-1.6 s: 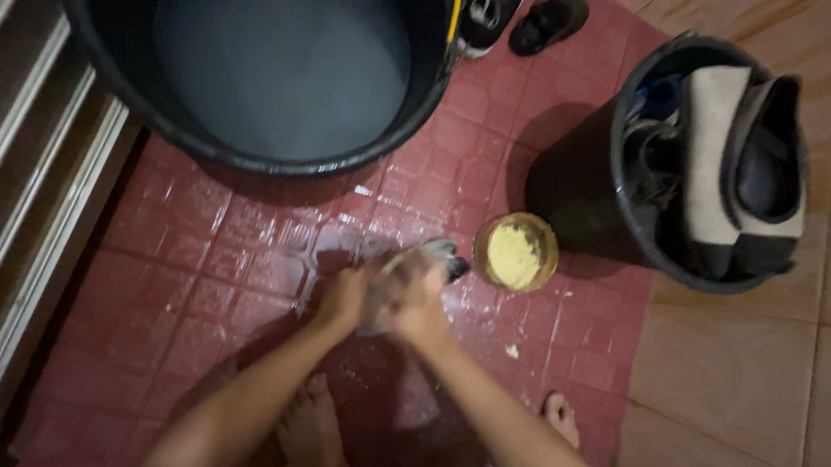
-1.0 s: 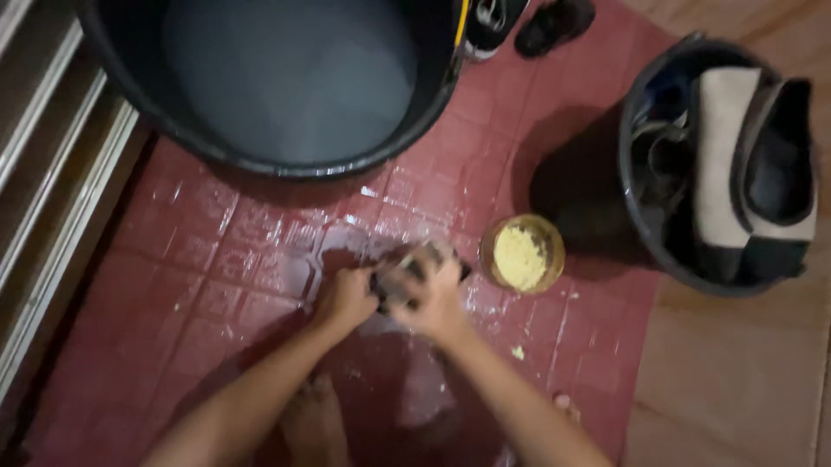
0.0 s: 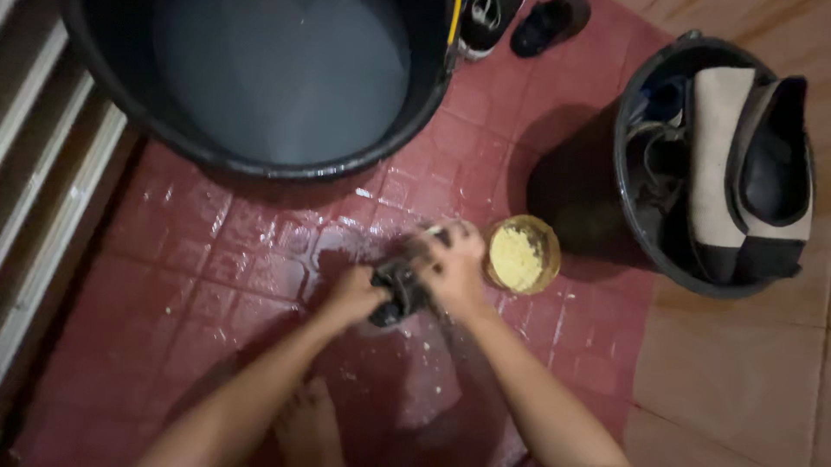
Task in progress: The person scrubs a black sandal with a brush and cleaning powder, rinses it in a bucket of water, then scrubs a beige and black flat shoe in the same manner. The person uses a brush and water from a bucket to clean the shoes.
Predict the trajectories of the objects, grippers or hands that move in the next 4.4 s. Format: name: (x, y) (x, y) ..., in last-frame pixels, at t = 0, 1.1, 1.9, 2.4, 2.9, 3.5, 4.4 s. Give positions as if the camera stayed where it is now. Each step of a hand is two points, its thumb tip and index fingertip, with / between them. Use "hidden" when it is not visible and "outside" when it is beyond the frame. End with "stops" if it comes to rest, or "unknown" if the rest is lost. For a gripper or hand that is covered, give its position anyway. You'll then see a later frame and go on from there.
black sandal: (406, 279) (409, 240) (397, 280) (352, 277) (380, 233) (369, 230) (389, 234)
wooden scrub brush: (431, 244) (421, 276) (468, 241) (441, 260) (425, 297) (438, 277) (449, 283)
left hand: (387, 293)/(384, 286) (381, 271)/(375, 275) (357, 291)/(354, 253) (409, 273)/(402, 273) (338, 243)/(416, 241) (352, 238)/(401, 242) (360, 234)/(373, 226)
right hand: (416, 263)/(412, 233) (411, 299)/(408, 265) (490, 232)/(473, 213) (464, 255)/(443, 237) (398, 309)/(410, 277) (414, 289)/(442, 252) (437, 302)/(443, 273)

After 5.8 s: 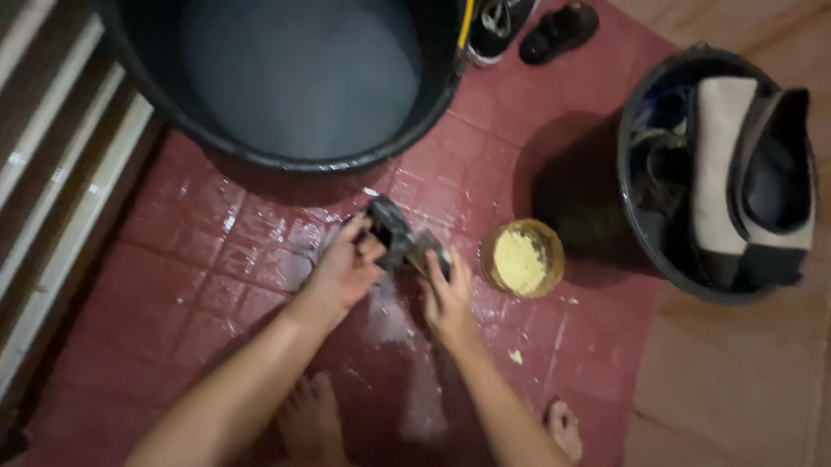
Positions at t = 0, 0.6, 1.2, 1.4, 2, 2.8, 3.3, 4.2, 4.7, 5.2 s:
black sandal: (388, 232) (372, 248) (380, 249) (379, 257) (377, 272) (386, 260) (378, 262) (391, 266) (392, 274) (395, 255)
wooden scrub brush: (428, 257) (438, 265) (349, 268) (423, 280) (419, 269) (437, 268) (429, 276) (449, 265) (447, 273) (419, 320)
left hand: (362, 213)/(365, 225) (322, 220)/(330, 250) (317, 238)/(336, 259) (329, 237)/(333, 264) (343, 255)/(350, 257) (377, 292)/(357, 230) (377, 261)/(379, 234) (356, 293)/(363, 239) (356, 293)/(362, 255) (371, 303)/(354, 247)
right hand: (424, 280)/(429, 250) (429, 292)/(420, 263) (373, 296)/(348, 275) (433, 304)/(416, 271) (420, 297)/(418, 275) (435, 281)/(442, 252) (430, 291)/(440, 256) (454, 285)/(444, 260) (455, 299)/(439, 268) (442, 315)/(454, 282)

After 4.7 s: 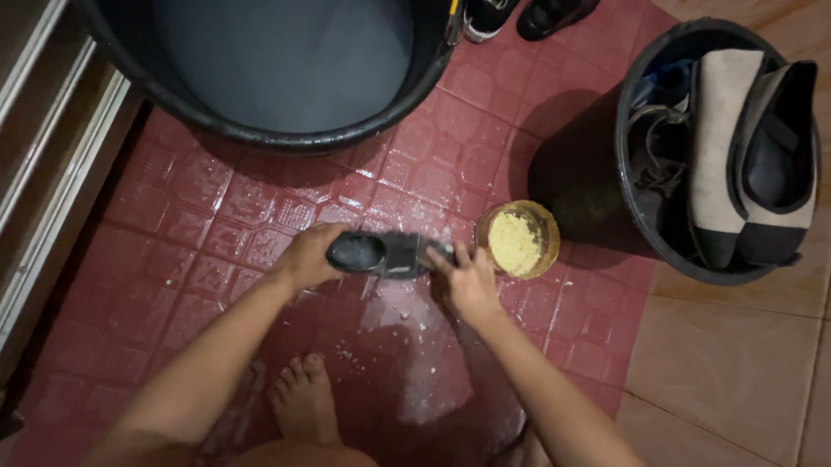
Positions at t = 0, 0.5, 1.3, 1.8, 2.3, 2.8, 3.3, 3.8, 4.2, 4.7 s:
black sandal: (383, 254) (386, 235) (397, 232) (400, 224) (404, 236) (403, 242) (382, 235) (374, 255) (391, 243) (374, 246)
wooden scrub brush: (439, 254) (410, 301) (422, 310) (415, 280) (431, 297) (435, 333) (474, 290) (467, 286) (433, 253) (398, 234)
left hand: (347, 273)/(353, 236) (362, 284)/(345, 227) (395, 247)/(387, 242) (403, 246)/(417, 219) (380, 248)/(415, 196) (402, 253)/(417, 208) (371, 275)/(371, 261) (400, 282)/(377, 263) (364, 225)/(391, 233) (331, 216)/(390, 229)
right hand: (447, 281)/(431, 249) (433, 296)/(446, 263) (413, 326)/(424, 297) (413, 291)/(424, 266) (422, 301)/(432, 277) (442, 351)/(439, 312) (478, 296)/(477, 267) (468, 296)/(473, 263) (437, 268)/(441, 231) (392, 251)/(401, 220)

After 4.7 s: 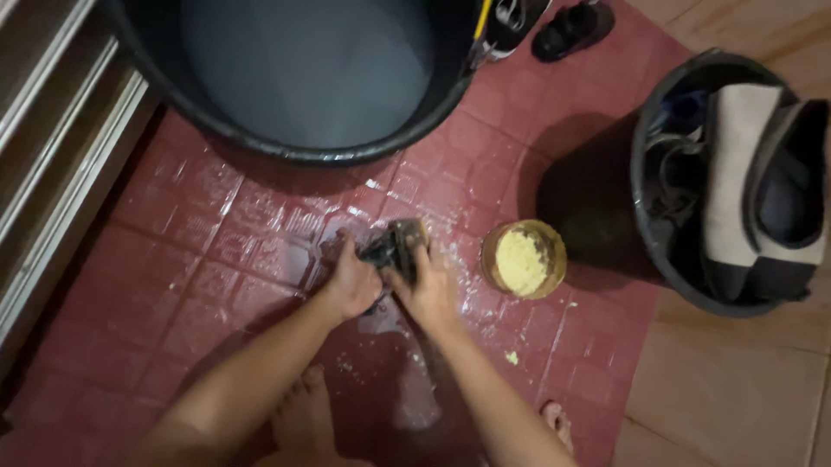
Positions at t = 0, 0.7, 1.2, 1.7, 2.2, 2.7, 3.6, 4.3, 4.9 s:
black sandal: (383, 259) (380, 253) (393, 268) (390, 265) (394, 259) (381, 269) (367, 246) (370, 248) (385, 233)
wooden scrub brush: (409, 250) (385, 254) (421, 261) (398, 280) (388, 276) (406, 280) (363, 283) (408, 260) (454, 303)
left hand: (342, 227)/(399, 243) (332, 229)/(401, 248) (335, 232)/(403, 259) (335, 233)/(402, 254) (336, 225)/(402, 250) (359, 238)/(389, 246) (330, 218)/(375, 235) (332, 211)/(384, 233) (402, 256)/(386, 277)
right hand: (403, 266)/(413, 236) (392, 255)/(376, 237) (410, 283)/(409, 259) (390, 300)/(399, 269) (386, 301)/(382, 271) (408, 286)/(410, 274) (369, 311)/(360, 282) (396, 282)/(413, 250) (438, 321)/(466, 293)

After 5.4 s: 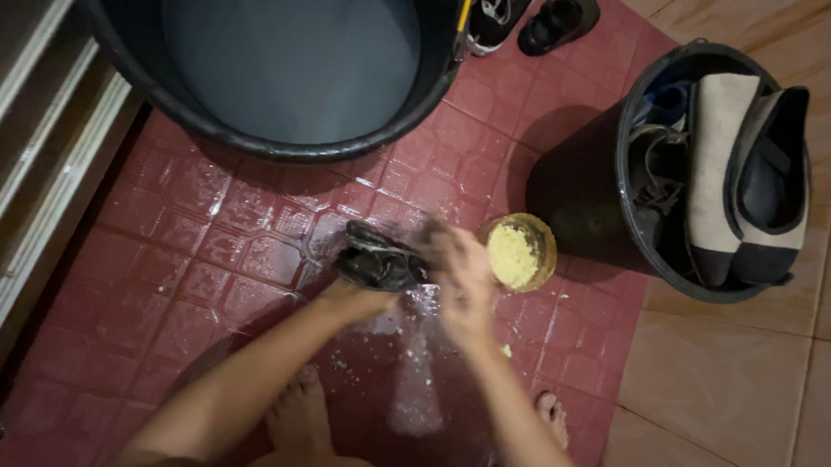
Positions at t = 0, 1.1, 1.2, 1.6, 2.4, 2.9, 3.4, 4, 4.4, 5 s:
black sandal: (382, 261) (357, 253) (343, 258) (335, 275) (364, 270) (343, 255) (337, 282) (325, 253) (334, 266) (416, 253)
wooden scrub brush: (439, 249) (417, 289) (407, 302) (455, 260) (437, 271) (405, 261) (410, 228) (395, 249) (412, 271) (463, 287)
left hand: (409, 283)/(416, 268) (372, 280)/(359, 267) (360, 266)/(349, 258) (368, 262)/(362, 259) (359, 284)/(365, 261) (363, 291)/(362, 255) (344, 249)/(345, 230) (292, 235)/(291, 229) (304, 231)/(305, 226) (396, 342)/(400, 303)
right hand: (444, 268)/(435, 239) (410, 310)/(434, 273) (407, 316)/(409, 278) (470, 263)/(452, 235) (481, 245)/(419, 226) (407, 261)/(405, 203) (406, 256)/(423, 192) (390, 245)/(389, 233) (410, 279)/(420, 252) (461, 182)/(430, 148)

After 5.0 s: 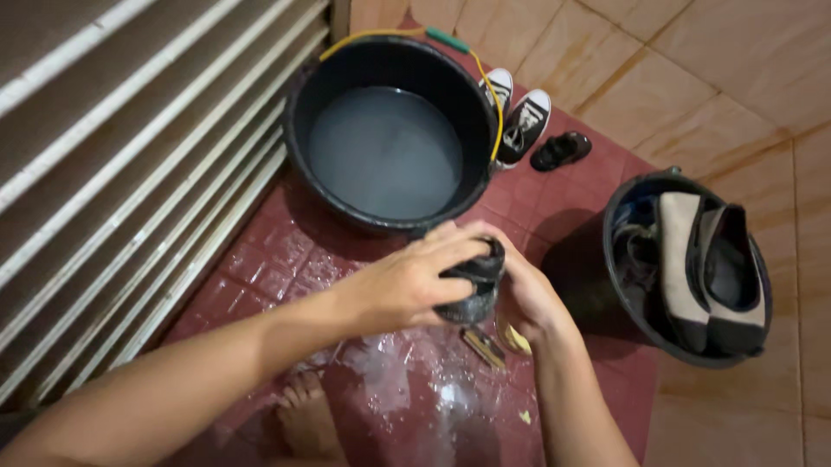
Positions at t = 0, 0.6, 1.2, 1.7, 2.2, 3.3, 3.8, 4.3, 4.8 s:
black sandal: (467, 279) (387, 153) (275, 231) (276, 250) (281, 267) (267, 229) (253, 215) (258, 196) (237, 204)
left hand: (460, 324)/(465, 297) (360, 215)/(335, 162) (227, 186)/(284, 196) (245, 200)/(282, 218) (225, 206)/(272, 194) (208, 192)/(269, 188) (193, 183)/(253, 181) (202, 166)/(256, 170) (159, 177)/(238, 163)
right hand: (492, 241)/(471, 223) (413, 165)/(408, 108) (384, 136)/(373, 150) (390, 146)/(390, 161) (223, 220)/(211, 169) (333, 159)/(324, 182) (391, 182)/(382, 172) (294, 201)/(311, 207) (364, 160)/(354, 153)

